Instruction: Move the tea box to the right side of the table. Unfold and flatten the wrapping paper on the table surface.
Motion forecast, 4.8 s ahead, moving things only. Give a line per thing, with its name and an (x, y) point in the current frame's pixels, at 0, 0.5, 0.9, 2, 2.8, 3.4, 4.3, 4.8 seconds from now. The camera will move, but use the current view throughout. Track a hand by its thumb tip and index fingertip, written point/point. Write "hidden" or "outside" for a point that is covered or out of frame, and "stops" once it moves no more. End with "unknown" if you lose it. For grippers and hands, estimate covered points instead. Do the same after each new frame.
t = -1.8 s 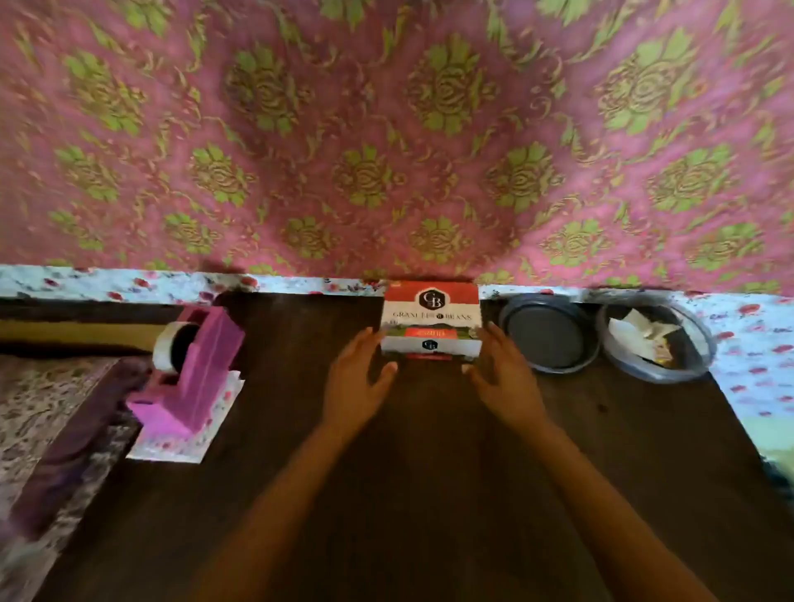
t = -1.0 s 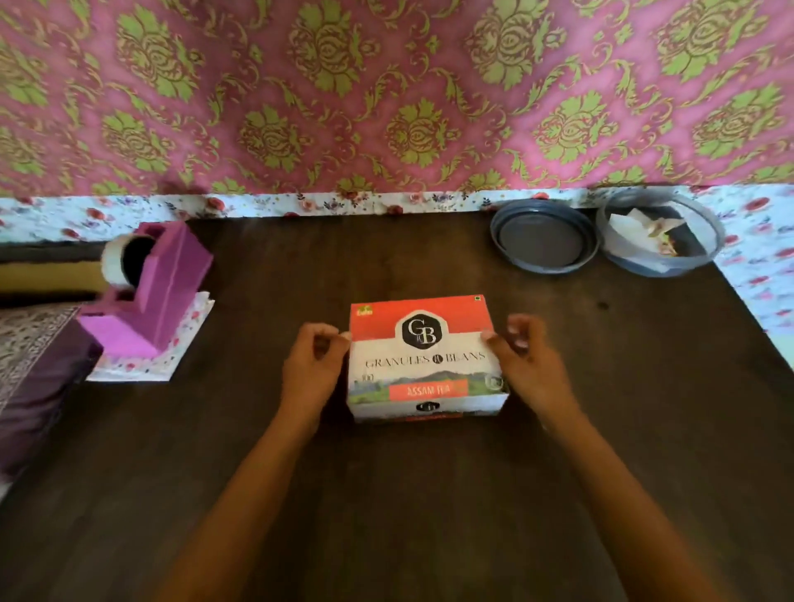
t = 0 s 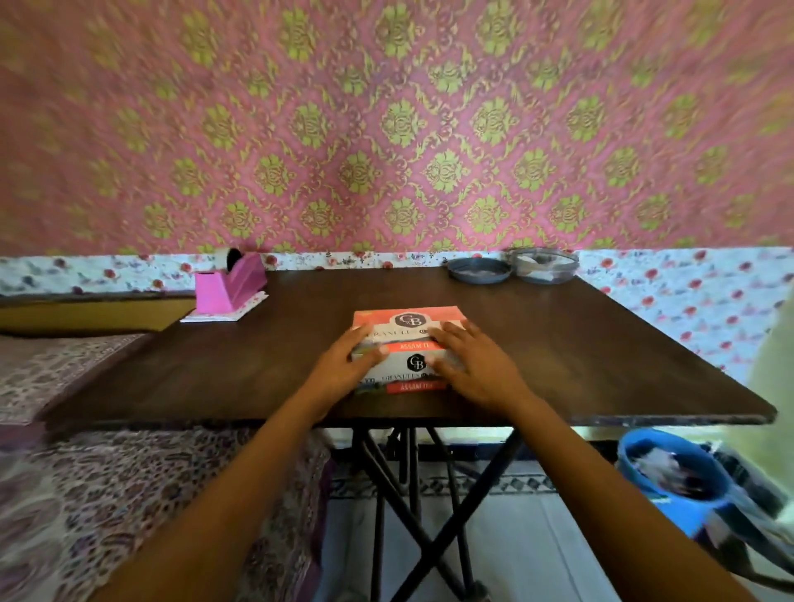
orange and white tea box: (408, 348) (525, 346) (627, 350) hidden hidden hidden hidden hidden
heart-patterned wrapping paper: (228, 313) (228, 313) (228, 313) (228, 313) (229, 316) (241, 339) (257, 436) (233, 472)
pink tape dispenser: (231, 283) (231, 283) (231, 283) (231, 283) (227, 284) (233, 299) (249, 360) (249, 351)
left hand: (386, 345)/(375, 323) (513, 356)/(489, 320) (635, 362)/(593, 323) (323, 317)/(309, 298) (204, 308)/(188, 314) (208, 333)/(191, 331) (208, 447)/(185, 427) (180, 486)/(170, 472)
right hand: (429, 354)/(433, 319) (556, 358)/(550, 331) (666, 356)/(661, 337) (386, 319)/(390, 287) (215, 288)/(224, 284) (221, 300)/(235, 293) (235, 371)/(253, 358) (238, 363)/(258, 348)

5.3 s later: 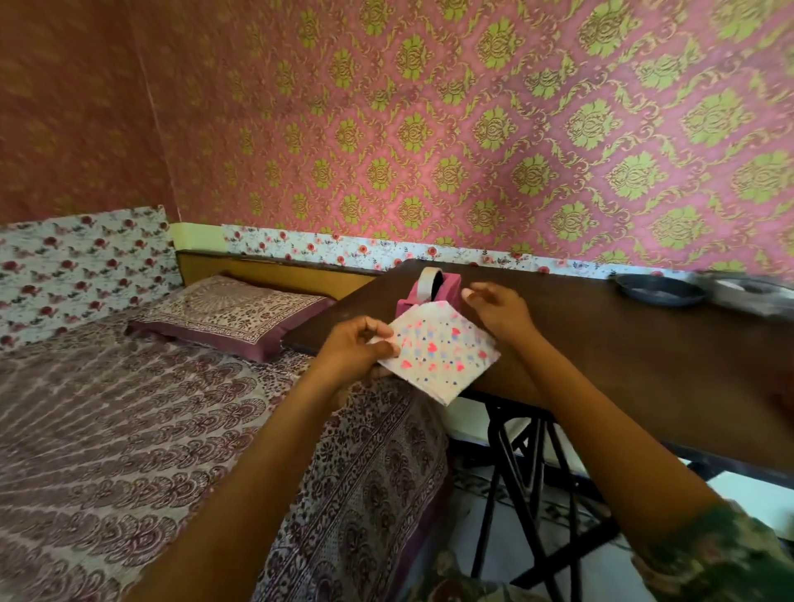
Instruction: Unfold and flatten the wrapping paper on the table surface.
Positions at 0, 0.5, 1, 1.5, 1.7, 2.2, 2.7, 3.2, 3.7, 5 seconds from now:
heart-patterned wrapping paper: (434, 350) (547, 322) (574, 301) (576, 309) (583, 292) (581, 316) (605, 296) (574, 308) (581, 326) (578, 318)
left hand: (396, 347)/(392, 338) (506, 311)/(520, 299) (569, 305)/(577, 289) (534, 303)/(537, 295) (514, 309)/(494, 285) (520, 300)/(519, 288) (558, 312)/(556, 290) (532, 295)/(534, 294) (509, 334)/(501, 321) (530, 279)/(514, 269)
right hand: (465, 292)/(467, 288) (568, 317)/(574, 308) (567, 303)/(561, 298) (609, 310)/(601, 319) (645, 320)/(646, 316) (647, 326)/(675, 320) (579, 298)/(576, 295) (607, 324)/(598, 318) (651, 348)/(662, 340) (560, 347)/(568, 330)

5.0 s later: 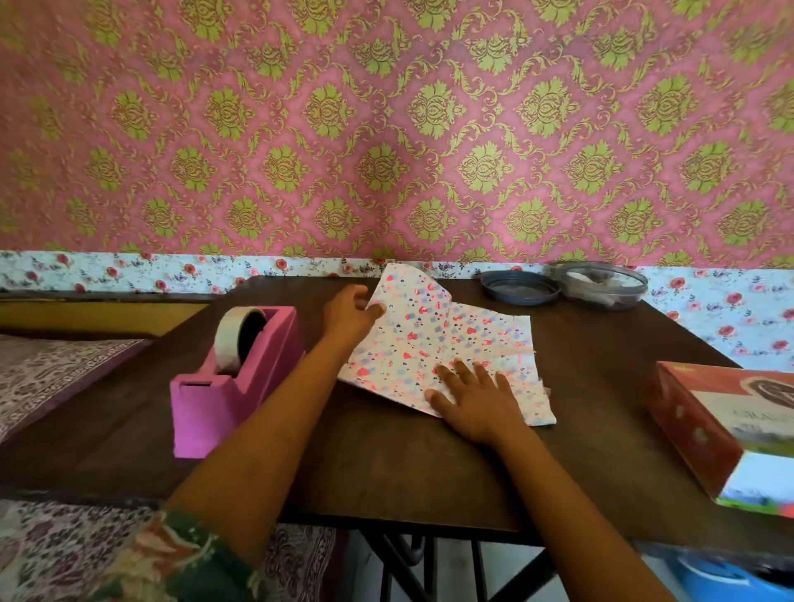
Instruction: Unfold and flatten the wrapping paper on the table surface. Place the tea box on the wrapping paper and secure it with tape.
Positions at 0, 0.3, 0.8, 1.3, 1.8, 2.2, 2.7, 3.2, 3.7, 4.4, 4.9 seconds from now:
orange and white tea box: (734, 432) (734, 432) (734, 432) (734, 432) (734, 432) (734, 432) (734, 432) (734, 432) (734, 432) (734, 432) (708, 412)
heart-patterned wrapping paper: (444, 348) (446, 343) (448, 334) (451, 326) (443, 395) (445, 420) (442, 403) (439, 397) stops
left hand: (384, 303)/(365, 289) (388, 292)/(383, 285) (397, 285)/(383, 293) (387, 287)/(391, 286) (336, 282)/(364, 297) (397, 401)/(379, 401) (389, 373)/(395, 344) (414, 391)/(401, 361) (415, 389)/(399, 358) (719, 391)/(655, 353) (728, 393)/(678, 369)
right hand: (428, 390)/(436, 361) (428, 388)/(436, 359) (431, 383)/(446, 345) (496, 322)/(538, 282) (526, 360)/(517, 343) (549, 507)/(521, 455) (453, 553)/(446, 459) (454, 391)/(470, 359) (459, 387)/(477, 362) outside outside

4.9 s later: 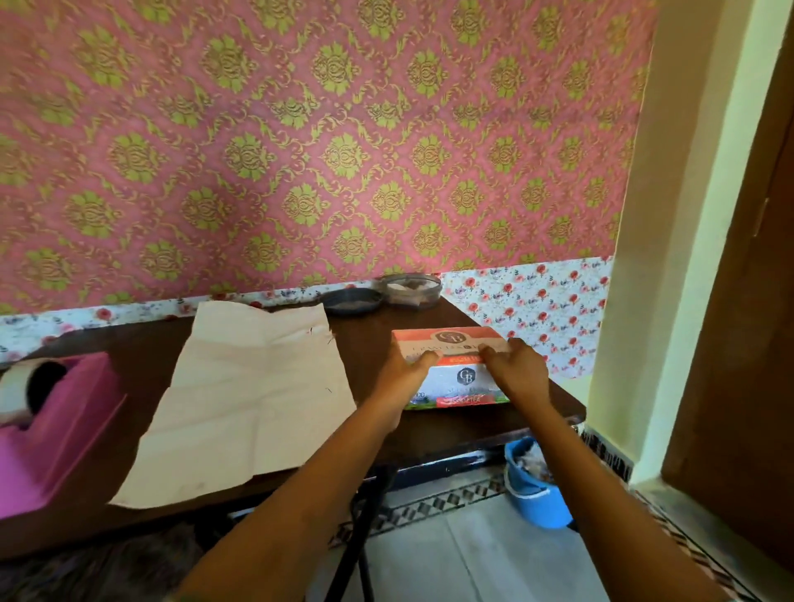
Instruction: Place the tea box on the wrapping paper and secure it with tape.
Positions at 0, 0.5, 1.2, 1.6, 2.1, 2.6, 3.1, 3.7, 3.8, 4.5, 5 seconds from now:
orange and white tea box: (453, 366) (268, 339) (257, 370) (268, 384) stops
heart-patterned wrapping paper: (248, 395) (248, 395) (248, 395) (248, 395) (239, 395) (228, 409) (219, 422) (225, 420) (225, 421) (236, 421) (241, 423)
left hand: (436, 348)/(419, 340) (233, 328)/(230, 319) (195, 347)/(204, 352) (196, 323)/(175, 325) (191, 329)/(192, 322) (152, 362)/(180, 355) (222, 374)/(226, 351) (227, 376)/(221, 375) (230, 378)/(228, 360) (230, 379)/(232, 348) (230, 430)/(223, 393)
right hand: (483, 342)/(500, 344) (295, 324)/(310, 326) (294, 337)/(309, 338) (311, 318)/(324, 326) (320, 309)/(316, 309) (330, 334)/(319, 333) (263, 374)/(254, 349) (265, 373)/(262, 357) (261, 369)/(261, 352) (264, 383)/(257, 349) (255, 398)/(251, 354)

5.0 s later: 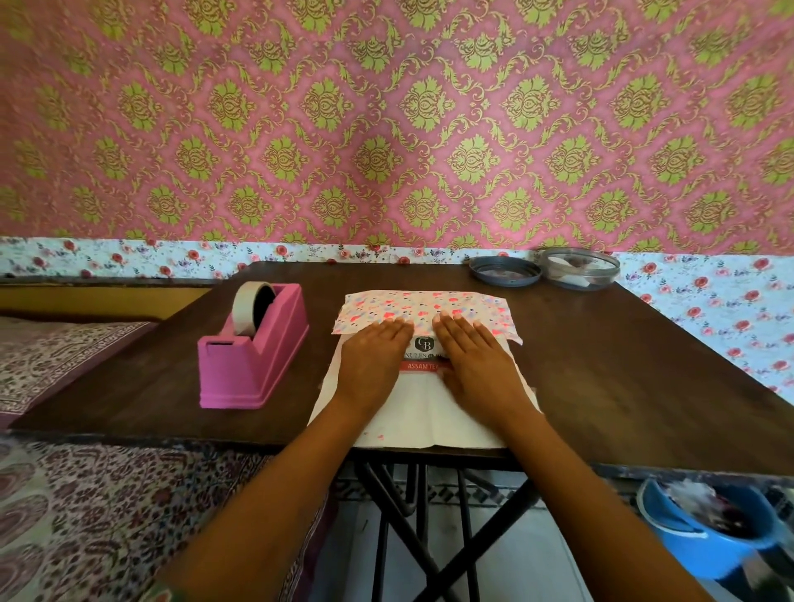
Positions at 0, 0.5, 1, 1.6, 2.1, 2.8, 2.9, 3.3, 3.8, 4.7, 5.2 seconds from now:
strip of clear tape: hidden hidden hidden hidden hidden hidden hidden (223, 323) (217, 358) (371, 344) (426, 336)
left hand: (402, 381)/(399, 344) (410, 348)/(410, 310) (343, 361)/(341, 349) (385, 358)/(373, 345) (325, 337)/(334, 340) (232, 316)/(229, 328) (232, 313)/(228, 328) (216, 305)/(218, 313) (219, 359)/(217, 368) (370, 341)/(374, 349) (423, 325)/(420, 334)
right hand: (433, 356)/(433, 311) (433, 369)/(432, 319) (427, 373)/(431, 319) (430, 378)/(432, 320) (432, 381)/(434, 322) (429, 379)/(433, 320) (430, 380)/(433, 320) (430, 383)/(432, 322) (430, 384)/(434, 322) (428, 378)/(436, 316) (431, 374)/(440, 316)

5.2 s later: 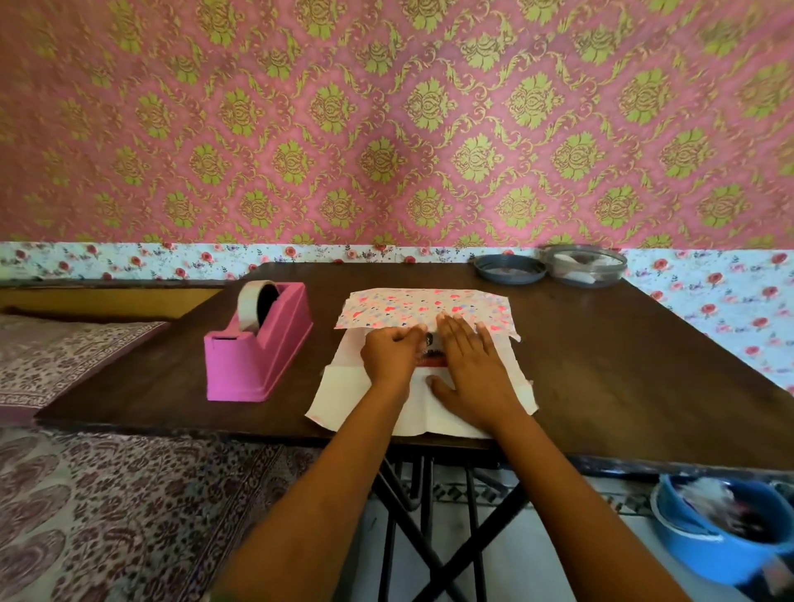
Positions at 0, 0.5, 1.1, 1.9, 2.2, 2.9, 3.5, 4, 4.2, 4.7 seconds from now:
strip of clear tape: hidden hidden hidden hidden hidden hidden hidden (225, 310) (227, 323) (226, 346)
left hand: (422, 321)/(419, 329) (420, 322)/(397, 347) (421, 340)/(425, 313) (382, 324)/(387, 303) (348, 329)/(350, 292) (239, 314)/(231, 326) (240, 305)/(239, 320) (221, 304)/(226, 308) (220, 325)/(227, 333) (224, 350)/(228, 363)
right hand: (428, 368)/(438, 311) (428, 371)/(437, 312) (430, 373)/(438, 313) (396, 344)/(407, 288) (385, 358)/(400, 306) stops

